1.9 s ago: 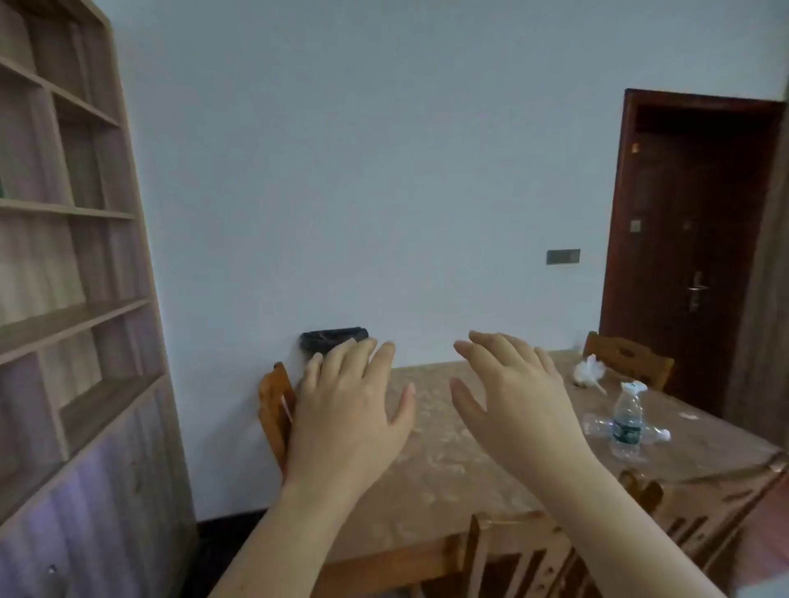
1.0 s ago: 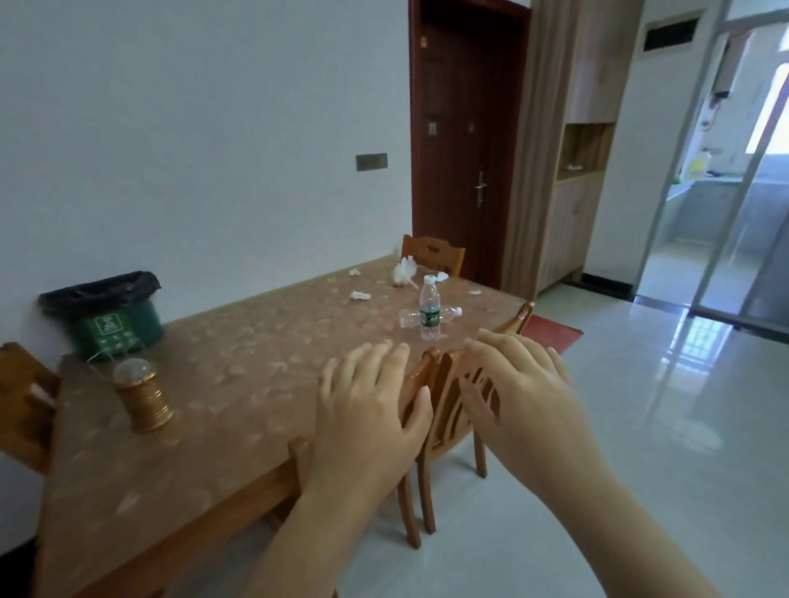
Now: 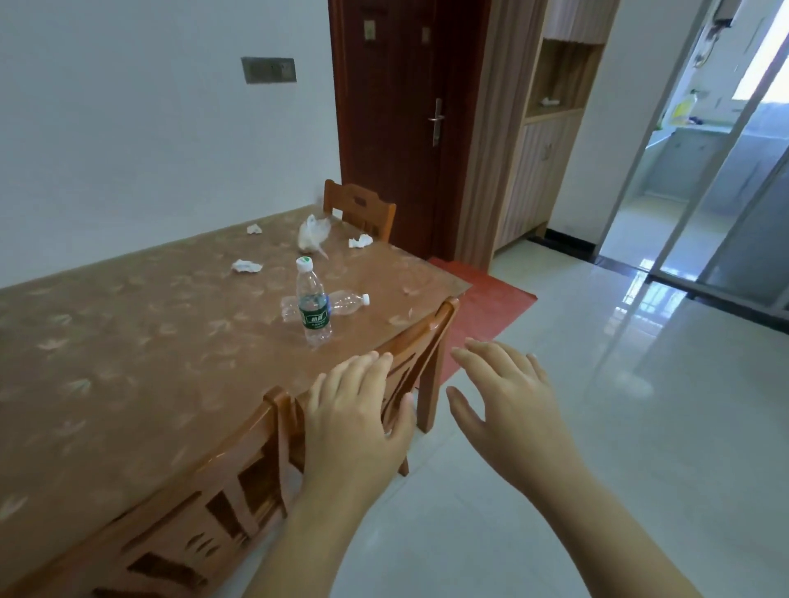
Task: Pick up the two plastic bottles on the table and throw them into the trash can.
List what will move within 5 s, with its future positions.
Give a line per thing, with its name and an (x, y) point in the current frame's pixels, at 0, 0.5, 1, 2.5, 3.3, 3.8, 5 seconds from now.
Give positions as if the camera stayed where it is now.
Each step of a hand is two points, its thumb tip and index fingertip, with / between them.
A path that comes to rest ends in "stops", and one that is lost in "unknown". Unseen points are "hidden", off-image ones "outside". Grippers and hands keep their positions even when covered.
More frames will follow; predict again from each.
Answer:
clear plastic bottle with green label: (313, 303) (313, 303) (313, 303) (315, 296) (247, 313) (40, 576) hidden
clear plastic bottle with blue label: (330, 305) (330, 305) (330, 305) (322, 302) (248, 286) (30, 467) hidden
left hand: (405, 392)/(389, 359) (348, 298)/(334, 285) (321, 263)/(301, 253) (312, 257)/(297, 254) (234, 269)/(201, 264) outside unknown
right hand: (449, 386)/(453, 355) (387, 301)/(385, 285) (359, 274)/(355, 262) (340, 304)/(333, 288) (283, 296)/(268, 266) (115, 463)/(69, 416) unknown

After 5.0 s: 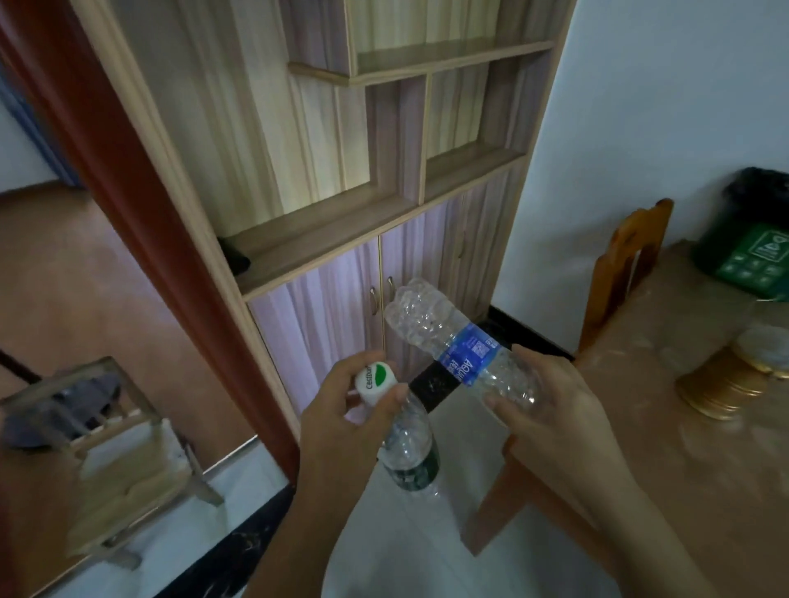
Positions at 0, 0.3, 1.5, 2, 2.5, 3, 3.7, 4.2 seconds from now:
clear plastic bottle with green label: (403, 434) (387, 302) (599, 130) (676, 114) (731, 114) (737, 113) (774, 94) outside
clear plastic bottle with blue label: (466, 349) (450, 266) (639, 117) (734, 104) outside outside stops
left hand: (403, 392)/(388, 361) (405, 276)/(394, 252) (614, 115)/(621, 100) (693, 97)/(701, 86) (753, 96)/(763, 90) (754, 100)/(764, 89) outside outside
right hand: (490, 398)/(510, 345) (465, 315)/(491, 278) (639, 176)/(675, 162) (740, 174)/(779, 155) outside outside outside outside

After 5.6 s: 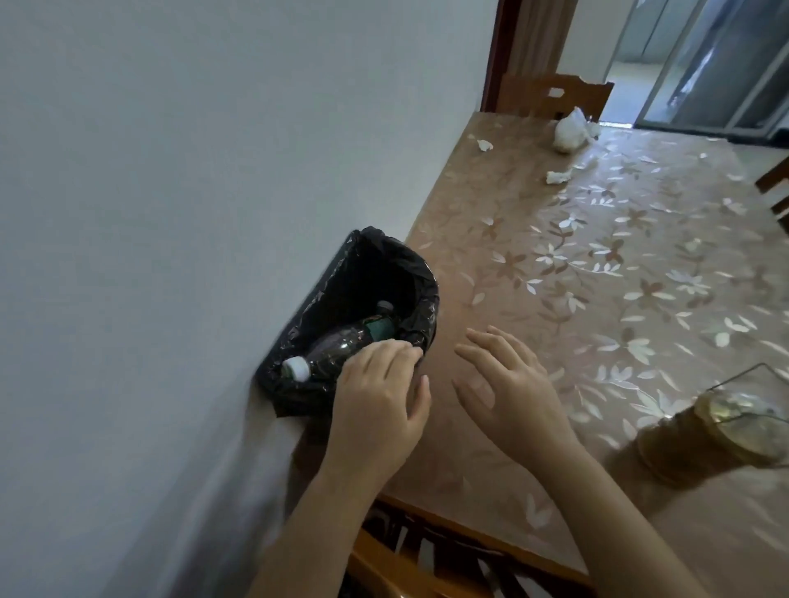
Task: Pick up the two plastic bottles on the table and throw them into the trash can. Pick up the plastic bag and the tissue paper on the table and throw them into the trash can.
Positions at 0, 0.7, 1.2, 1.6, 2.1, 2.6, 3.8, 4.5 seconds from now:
left hand: (424, 376)/(417, 353) outside outside outside outside outside outside outside
right hand: (456, 376)/(455, 351) outside outside outside outside outside outside outside

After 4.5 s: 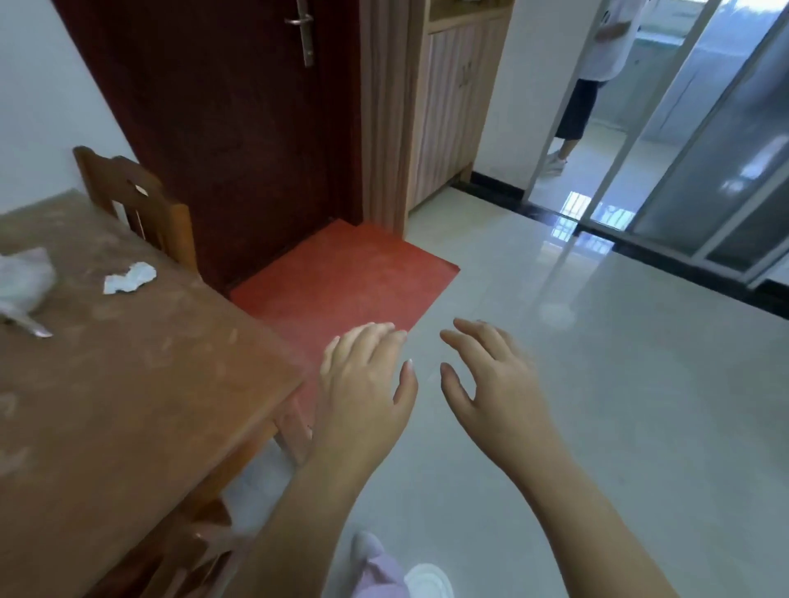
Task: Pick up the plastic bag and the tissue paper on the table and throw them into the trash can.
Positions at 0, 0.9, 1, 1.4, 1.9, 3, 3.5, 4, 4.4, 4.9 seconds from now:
knotted white plastic bag: (22, 284) (22, 284) (22, 284) (22, 284) (22, 284) (8, 289) (22, 282) (55, 286) (117, 297) (306, 340)
crumpled white tissue: (129, 279) (129, 279) (129, 279) (129, 279) (129, 279) (124, 274) (147, 285) (138, 280) (181, 275) (353, 318)
left hand: (404, 357)/(400, 336) (271, 160)/(259, 160) (255, 154)/(244, 155) (184, 167)/(173, 163) (107, 202)/(95, 215) (125, 262)/(114, 281) (141, 285)/(138, 287) (128, 284)/(123, 283) (171, 274)/(170, 285) (353, 321)/(353, 322)
right hand: (449, 361)/(446, 337) (296, 151)/(286, 149) (283, 143)/(272, 142) (214, 145)/(200, 147) (111, 164)/(95, 171) (42, 279)/outside (37, 266)/(25, 273) (49, 270)/(42, 273) (102, 283)/(100, 282) (282, 332)/(290, 326)

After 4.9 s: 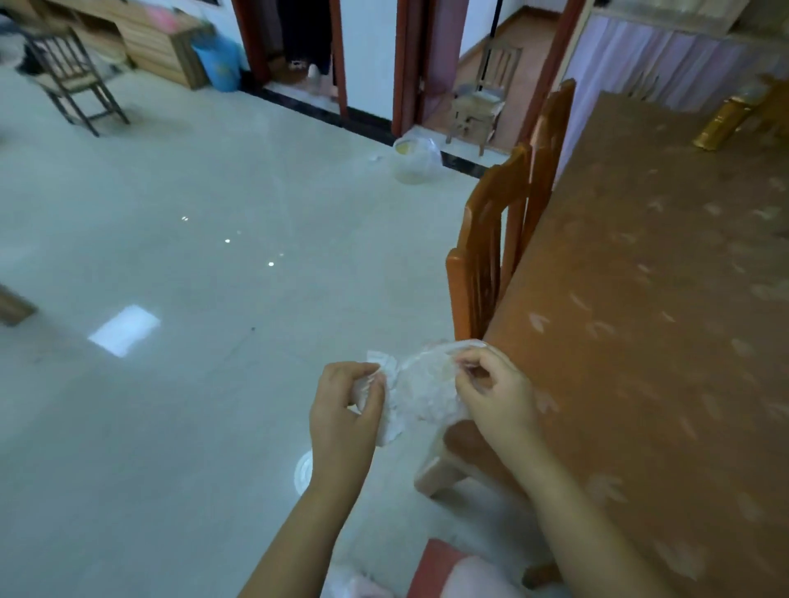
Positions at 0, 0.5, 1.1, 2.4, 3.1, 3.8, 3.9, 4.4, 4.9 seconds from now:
knotted white plastic bag: (434, 382) (343, 293) (400, 146) (521, 15) outside outside (703, 2) (776, 10) outside
crumpled white tissue: (381, 396) (300, 308) (368, 137) (502, 9) outside outside outside outside outside
left hand: (379, 376)/(378, 373) (295, 295)/(296, 284) (369, 122)/(369, 114) outside outside outside outside outside outside
right hand: (461, 375)/(451, 366) (363, 282)/(354, 272) (410, 141)/(405, 129) (533, 6)/outside outside outside outside (787, 1)/outside outside

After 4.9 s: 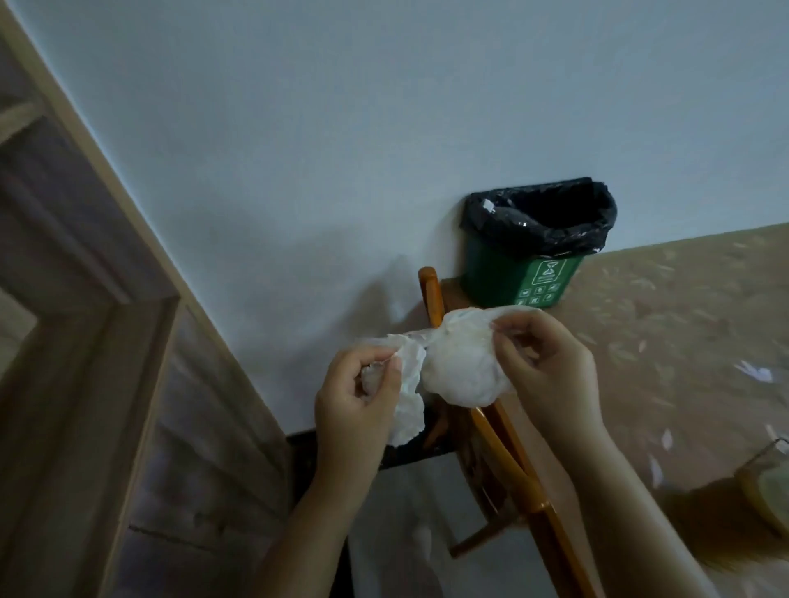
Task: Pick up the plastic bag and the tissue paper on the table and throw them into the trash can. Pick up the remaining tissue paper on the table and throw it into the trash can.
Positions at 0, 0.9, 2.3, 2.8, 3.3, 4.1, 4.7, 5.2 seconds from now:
knotted white plastic bag: (469, 356) (573, 177) (567, 203) (567, 203) (567, 203) hidden hidden hidden
crumpled white tissue: (403, 387) (487, 185) (535, 219) hidden hidden hidden hidden hidden
left hand: (398, 361)/(398, 356) (489, 174)/(491, 167) (541, 199)/(546, 190) (538, 196)/(542, 194) (570, 261)/(583, 260) outside unknown
right hand: (496, 335)/(489, 325) (602, 159)/(599, 146) (563, 228)/(583, 216) (561, 216)/(577, 215) (580, 291)/(612, 278) outside unknown

